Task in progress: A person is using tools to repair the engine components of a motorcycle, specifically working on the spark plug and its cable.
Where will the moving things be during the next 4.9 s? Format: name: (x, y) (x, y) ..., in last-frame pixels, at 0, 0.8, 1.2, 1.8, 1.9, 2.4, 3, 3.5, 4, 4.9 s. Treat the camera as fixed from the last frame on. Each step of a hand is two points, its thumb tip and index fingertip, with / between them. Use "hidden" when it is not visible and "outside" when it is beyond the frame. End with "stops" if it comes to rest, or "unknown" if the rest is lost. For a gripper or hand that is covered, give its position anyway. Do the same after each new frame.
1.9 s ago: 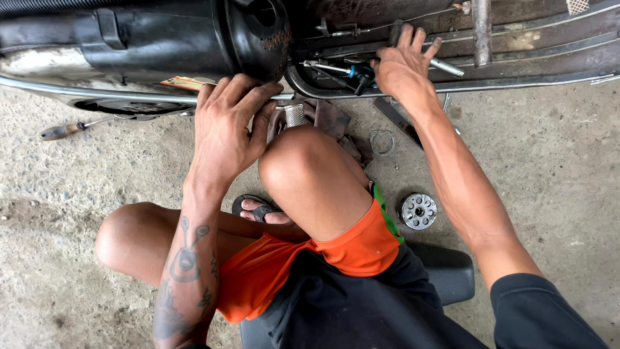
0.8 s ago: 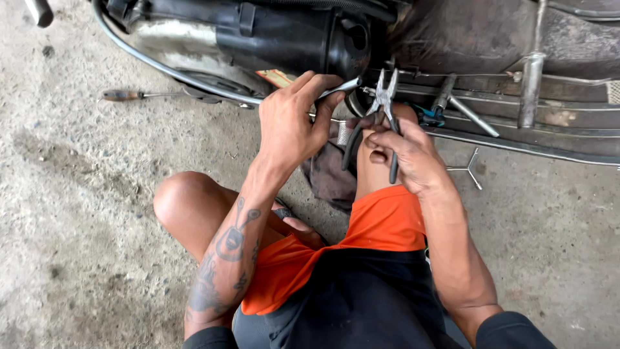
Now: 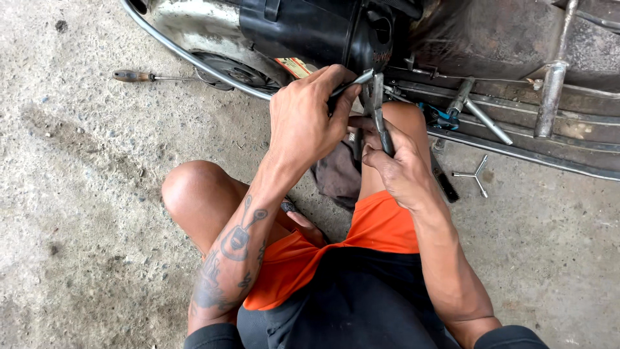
black-handled pliers: (374, 111) (365, 104) (362, 104) (364, 103) (365, 102) (366, 97) (362, 103) (378, 99) (387, 88) (376, 123)
grey spark plug cable: (194, 61) (203, 72) (205, 74) (213, 79) (210, 77) (215, 77) (201, 73) (193, 67) (195, 63) (224, 54)
left hand: (355, 87)/(347, 88) (343, 97)/(336, 93) (343, 92)/(331, 98) (346, 97)/(341, 95) (346, 95)/(336, 101) (347, 95)/(337, 104) (337, 100)/(328, 109) (343, 99)/(335, 109) (343, 113)/(342, 109) (362, 113)/(338, 121)
right hand: (366, 156)/(350, 121) (365, 143)/(355, 105) (366, 137)/(369, 119) (351, 125)/(362, 127) (349, 123)/(358, 126) (358, 104)/(367, 124) (352, 123)/(352, 86) (360, 122)/(346, 111) (356, 113)/(354, 98) (367, 126)/(377, 114)

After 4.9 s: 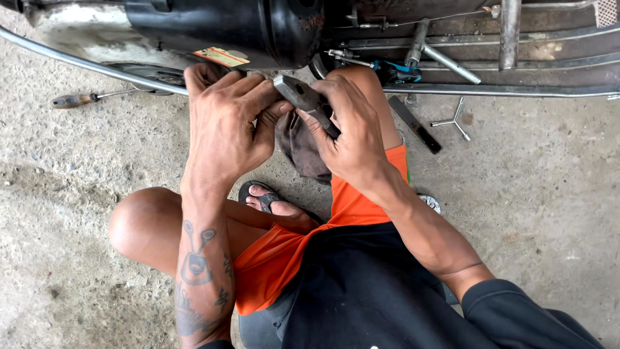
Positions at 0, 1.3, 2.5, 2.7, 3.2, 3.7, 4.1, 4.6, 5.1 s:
black-handled pliers: (310, 104) (321, 86) (264, 93) (279, 86) (415, 63) (414, 48) (373, 32) (371, 50) (371, 50)
grey spark plug cable: (102, 70) (82, 76) (70, 91) (76, 87) (83, 73) (147, 51) (109, 57) (96, 62) (77, 78)
black L-shaped spark plug cap: hidden hidden hidden hidden hidden hidden hidden (376, 85) (390, 96)
left hand: (289, 97)/(269, 111) (272, 72)/(276, 64) (270, 78)/(261, 65) (277, 83)/(268, 67) (282, 85)/(280, 71) (293, 62)/(294, 52) (291, 77)/(291, 64) (287, 70)/(288, 57) (274, 92)/(278, 84)
right hand: (300, 109)/(309, 93) (318, 110)/(303, 86) (268, 97)/(282, 102) (274, 103)/(292, 100) (388, 81)/(395, 88) (393, 73)/(403, 56) (368, 62)/(371, 42) (359, 93)/(376, 81) (374, 108)/(382, 93)

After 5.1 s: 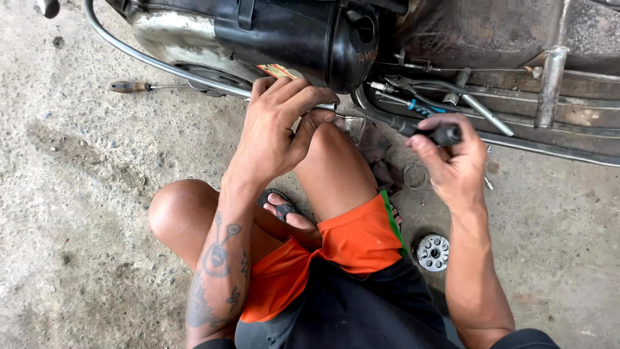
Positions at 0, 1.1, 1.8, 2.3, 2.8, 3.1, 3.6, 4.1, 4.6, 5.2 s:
grey spark plug cable: (172, 70) (162, 75) (161, 75) (162, 72) (173, 78) (175, 80) (178, 83) (194, 91) (202, 92) (195, 91)
black L-shaped spark plug cap: (431, 132) (434, 133) (431, 129) (388, 128) (373, 103) (376, 106) (371, 102) (355, 124) (361, 131) (367, 133)
left hand: (331, 110)/(334, 103) (324, 115)/(326, 106) (321, 115)/(322, 110) (322, 114)/(322, 107) (325, 114)/(320, 114) (312, 112)/(310, 114) (320, 118)/(311, 119) (302, 128)/(311, 124) (321, 121)/(317, 120) (313, 124)/(310, 118)
right hand: (414, 140)/(424, 127) (417, 130)/(430, 126) (418, 125)/(431, 118) (380, 130)/(384, 112) (364, 112)/(361, 103) (358, 119)/(364, 103) (342, 131)/(393, 60) (346, 135)/(357, 112) (348, 120)/(346, 139) (341, 133)/(340, 119)

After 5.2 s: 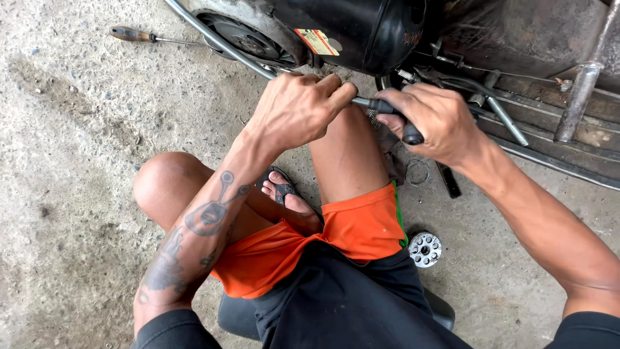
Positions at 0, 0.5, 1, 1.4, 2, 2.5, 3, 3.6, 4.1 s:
grey spark plug cable: (223, 45) (235, 42) (232, 49) (236, 52) (256, 33) (224, 13) (222, 10) (222, 18) (225, 10)
black L-shaped spark plug cap: (401, 118) (412, 109) (396, 108) (385, 107) (420, 105) hidden hidden (395, 97) (395, 93)
left hand: (344, 101)/(341, 94) (357, 102)/(356, 103) (354, 105)/(336, 103) (349, 104)/(346, 103) (332, 82)/(340, 87) (324, 68)/(326, 69) (332, 70)/(331, 67) (333, 74)/(338, 75) (327, 72)/(340, 69)
right hand: (374, 115)/(373, 100) (384, 107)/(390, 127) (382, 105)/(377, 89) (383, 104)/(376, 111) (396, 101)/(393, 90) (352, 76)/(356, 68) (346, 79)/(353, 75) (362, 96)/(373, 84) (367, 90)/(379, 85)

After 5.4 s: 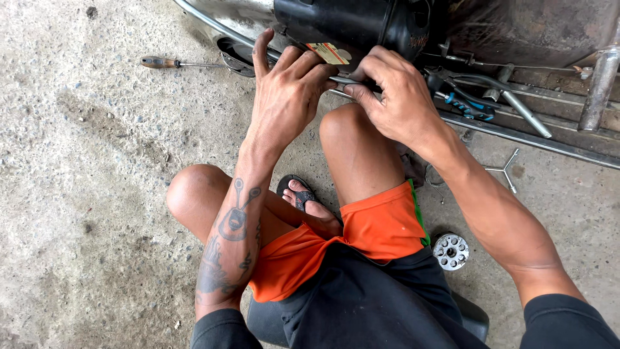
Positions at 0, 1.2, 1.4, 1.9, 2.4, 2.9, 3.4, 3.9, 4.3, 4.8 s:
grey spark plug cable: (237, 37) (229, 33) (231, 33) (231, 31) (242, 31) (260, 35) (268, 37) (263, 49) (282, 37) (276, 37)
black L-shaped spark plug cap: hidden hidden hidden hidden (429, 101) (444, 124) (438, 124) (435, 128) (488, 110) (463, 97)
left hand: (333, 74)/(334, 68) (327, 77)/(325, 76) (325, 79)/(329, 79) (327, 75)/(329, 77) (370, 87)/(360, 74) (397, 100)/(383, 97) (402, 90)/(393, 92) (394, 85)/(383, 96) (407, 83)/(404, 65) (385, 80)/(421, 51)
right hand: (350, 87)/(362, 87) (343, 85)/(353, 79) (346, 83)/(357, 94) (345, 79)/(352, 83) (448, 86)/(412, 97) (411, 124)/(402, 118) (479, 81)/(407, 128) (432, 138)/(437, 129) (480, 117)/(485, 110) (450, 105)/(454, 82)

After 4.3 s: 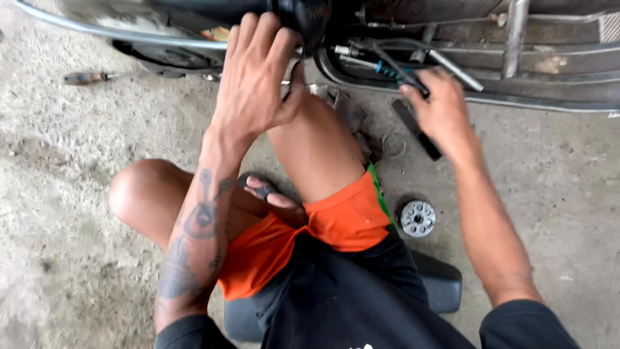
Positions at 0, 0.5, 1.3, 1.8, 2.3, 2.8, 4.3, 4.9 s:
black-handled pliers: (389, 48) (389, 48) (389, 48) (389, 51) (402, 35) (334, 80) (286, 74) (288, 71)
grey spark plug cable: (145, 38) (137, 39) (128, 43) (136, 47) (127, 47) (85, 42) (78, 57) (74, 58)
black L-shaped spark plug cap: (411, 80) (389, 71) hidden hidden hidden hidden hidden hidden
left hand: (300, 66)/(291, 48) (280, 66)/(306, 31) (279, 70)/(300, 43) (294, 69)/(297, 58) (290, 70)/(293, 55) (270, 47)/(270, 30) (250, 57)/(251, 55) (248, 57)/(248, 54)
right hand: (404, 88)/(409, 81) (380, 81)/(377, 57) (353, 110)/(355, 95) (377, 74)/(390, 61) (406, 38)/(413, 40) (331, 133)/(322, 92) (302, 122)/(284, 111) (294, 110)/(288, 61)

